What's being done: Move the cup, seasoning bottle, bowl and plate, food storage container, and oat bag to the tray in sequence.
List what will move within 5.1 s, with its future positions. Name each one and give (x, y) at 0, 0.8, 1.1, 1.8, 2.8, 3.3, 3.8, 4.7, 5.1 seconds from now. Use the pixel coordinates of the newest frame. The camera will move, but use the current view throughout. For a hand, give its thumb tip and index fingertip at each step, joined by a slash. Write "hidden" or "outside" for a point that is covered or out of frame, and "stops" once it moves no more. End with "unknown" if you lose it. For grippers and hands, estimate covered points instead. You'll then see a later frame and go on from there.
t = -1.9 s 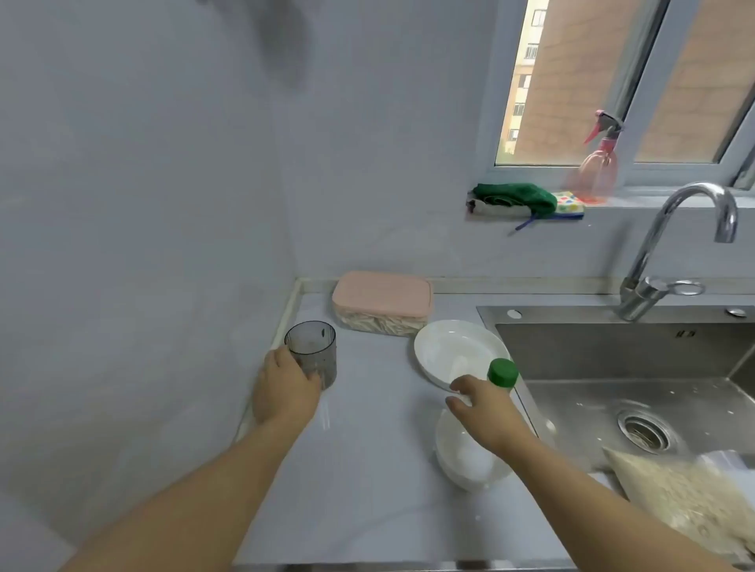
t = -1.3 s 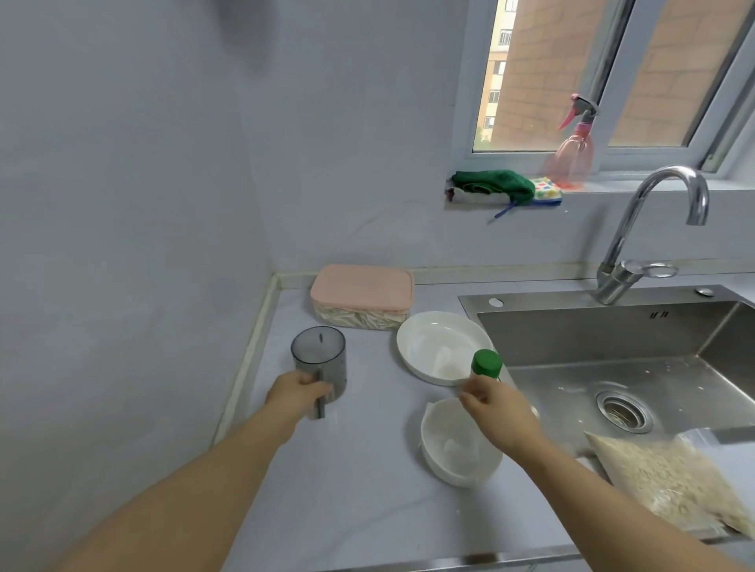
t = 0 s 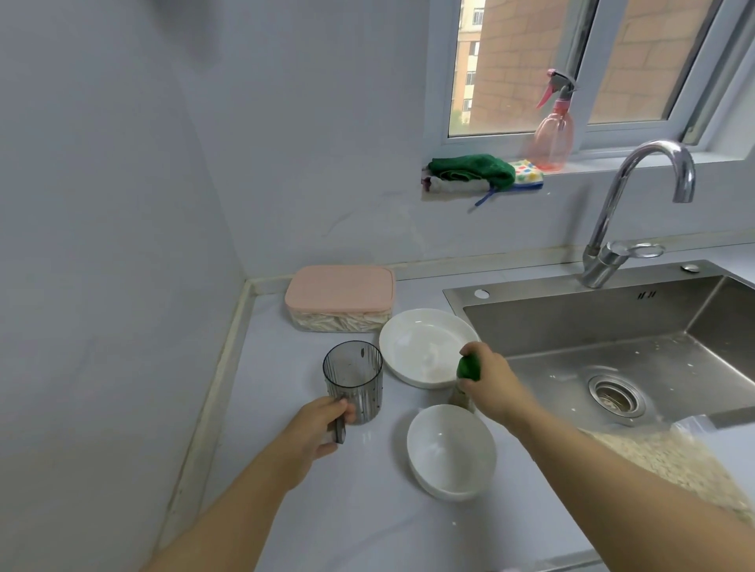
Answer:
gray ribbed transparent cup: (354, 380) (394, 328) (529, 355) hidden hidden hidden hidden hidden hidden
green-capped seasoning bottle: (466, 382) (527, 357) (640, 413) hidden hidden hidden hidden hidden hidden
left hand: (345, 400)/(355, 408) (381, 346)/(396, 350) (498, 367)/(522, 383) unknown
right hand: (464, 377)/(459, 351) (530, 352)/(544, 319) (654, 394)/(676, 360) unknown

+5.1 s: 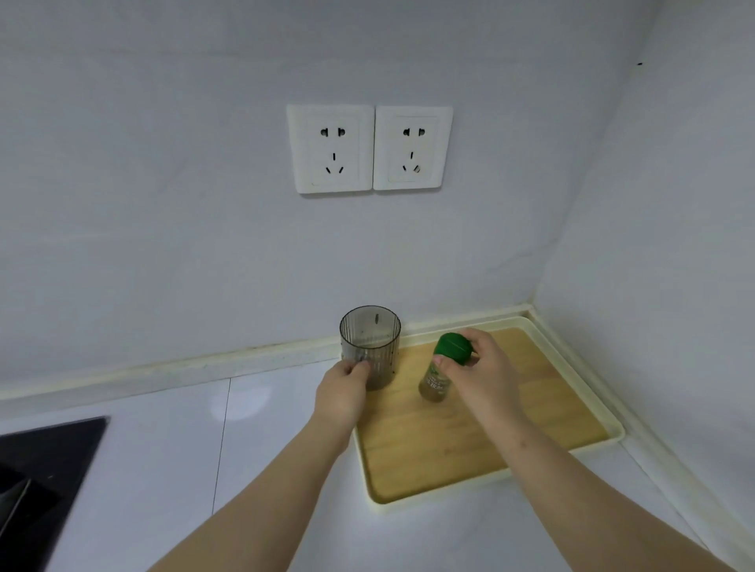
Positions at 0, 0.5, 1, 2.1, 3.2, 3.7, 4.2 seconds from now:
green-capped seasoning bottle: (444, 367) (413, 429) (385, 472) hidden hidden hidden hidden
left hand: (362, 361)/(372, 375) (336, 386)/(337, 390) (309, 458)/(321, 459) unknown
right hand: (433, 353)/(449, 333) (401, 417)/(417, 383) (364, 470)/(390, 416) unknown

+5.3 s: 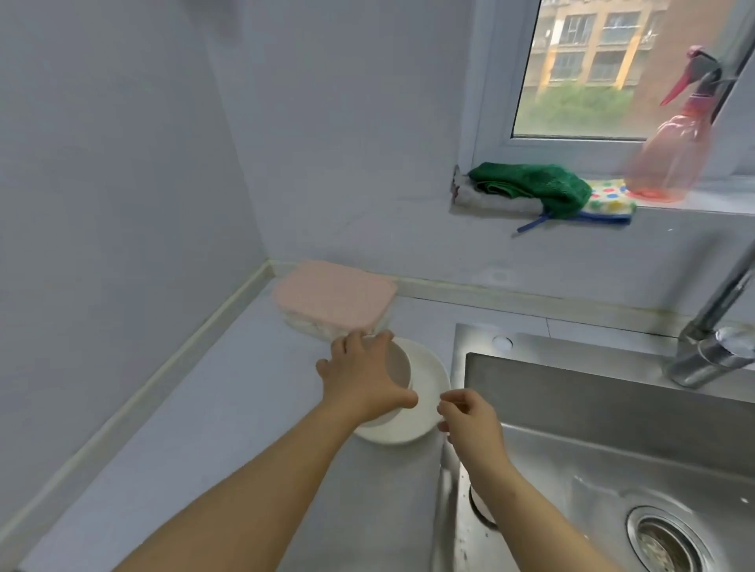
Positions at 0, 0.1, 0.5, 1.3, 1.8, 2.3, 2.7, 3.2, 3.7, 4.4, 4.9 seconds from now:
small white bowl: (380, 380) (384, 381) (389, 379) (389, 383) (389, 381) (386, 391) (423, 399) outside hidden hidden hidden
white plate: (407, 407) (407, 407) (407, 407) (407, 407) (388, 392) (379, 402) (405, 416) outside hidden hidden hidden
left hand: (410, 391)/(389, 327) (418, 396)/(397, 334) (419, 395)/(404, 336) (323, 370)/(313, 362) (338, 384)/(338, 394) (333, 393)/(332, 402) (359, 388)/(356, 398) outside unknown
right hand: (441, 404)/(435, 396) (445, 398)/(439, 391) (438, 396)/(439, 384) (439, 409)/(440, 401) (442, 400)/(441, 399) (445, 415)/(445, 418) (495, 455)/(484, 449) unknown

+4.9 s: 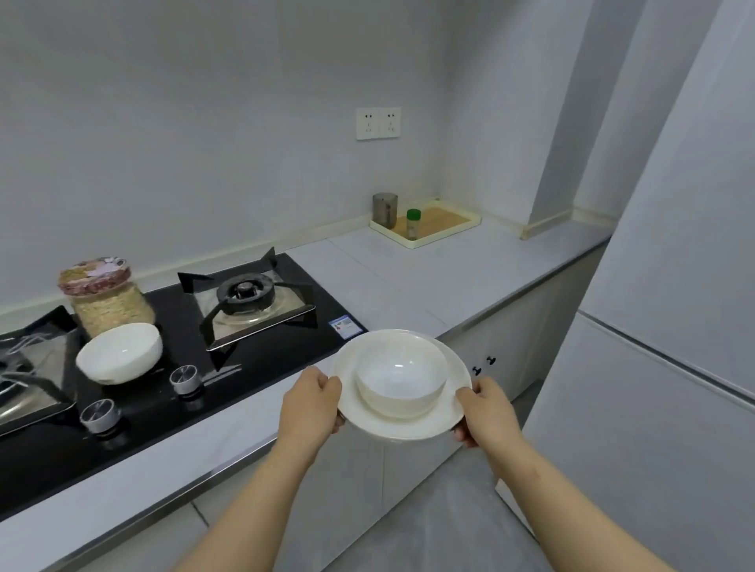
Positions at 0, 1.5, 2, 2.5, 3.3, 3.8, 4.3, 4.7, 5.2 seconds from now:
small white bowl: (400, 375) (385, 216) (379, 207) (377, 199) (394, 181) (394, 181) hidden hidden hidden
white plate: (400, 393) (386, 225) (379, 215) (378, 207) (394, 188) (394, 188) hidden hidden hidden
left hand: (330, 382)/(329, 392) (359, 256)/(361, 253) (358, 248)/(361, 248) (365, 246)/(364, 239) (354, 232)/(356, 231) (313, 261)/(315, 260) (271, 412)/(270, 406) outside unknown
right hand: (464, 396)/(461, 395) (407, 235)/(405, 238) (401, 236)/(399, 235) (402, 238)/(400, 236) (382, 224)/(380, 224) (331, 253)/(330, 254) (277, 374)/(278, 381) outside unknown

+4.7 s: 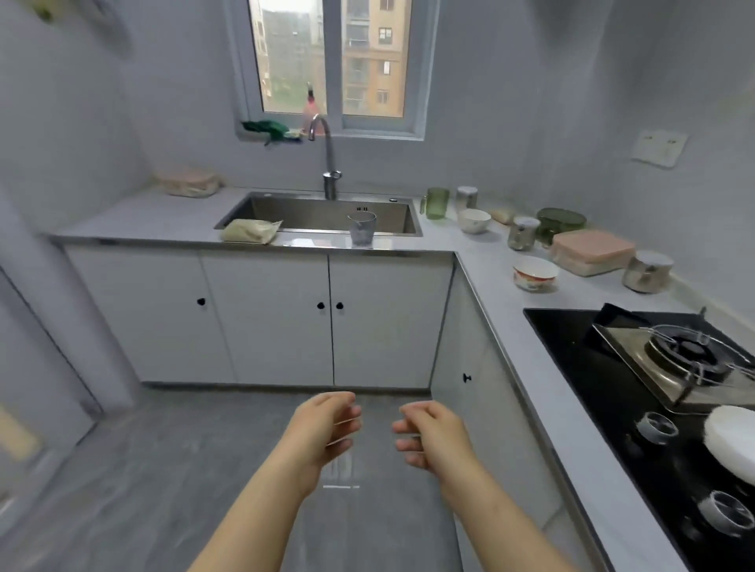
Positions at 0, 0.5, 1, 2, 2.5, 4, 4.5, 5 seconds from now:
left hand: (351, 397)/(358, 397) (195, 303)/(199, 303) (183, 229)/(186, 228) (241, 209)/(246, 211) (247, 220)/(253, 218) (169, 177)/(171, 177) (160, 175)/(155, 180) (170, 168)/(164, 168)
right hand: (404, 408)/(401, 412) (234, 310)/(229, 312) (218, 237)/(213, 237) (270, 226)/(282, 230) (270, 226)/(265, 225) (186, 181)/(184, 181) (195, 178)/(202, 185) (203, 176)/(209, 181)

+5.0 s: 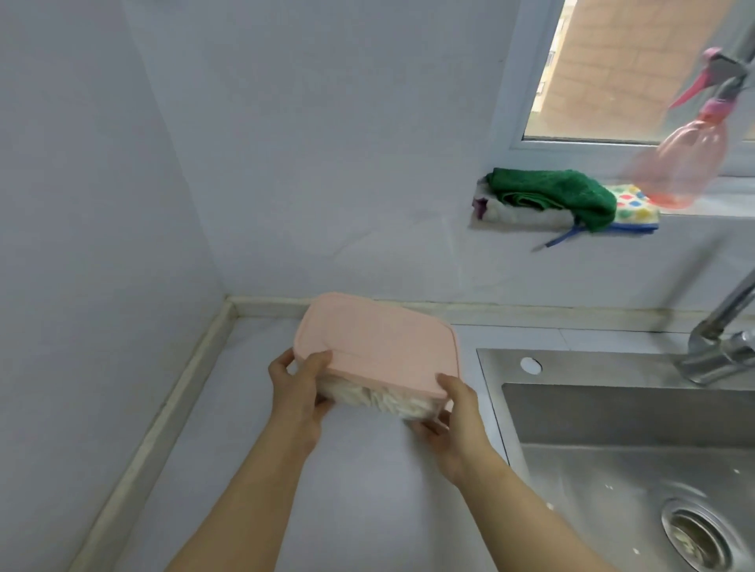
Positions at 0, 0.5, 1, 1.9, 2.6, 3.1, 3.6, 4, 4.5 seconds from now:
food storage container with pink lid: (377, 354) (623, 448) hidden hidden hidden hidden hidden hidden hidden
left hand: (329, 353)/(304, 345) (549, 429)/(510, 398) unknown
right hand: (431, 378)/(430, 375) outside/(746, 494) unknown

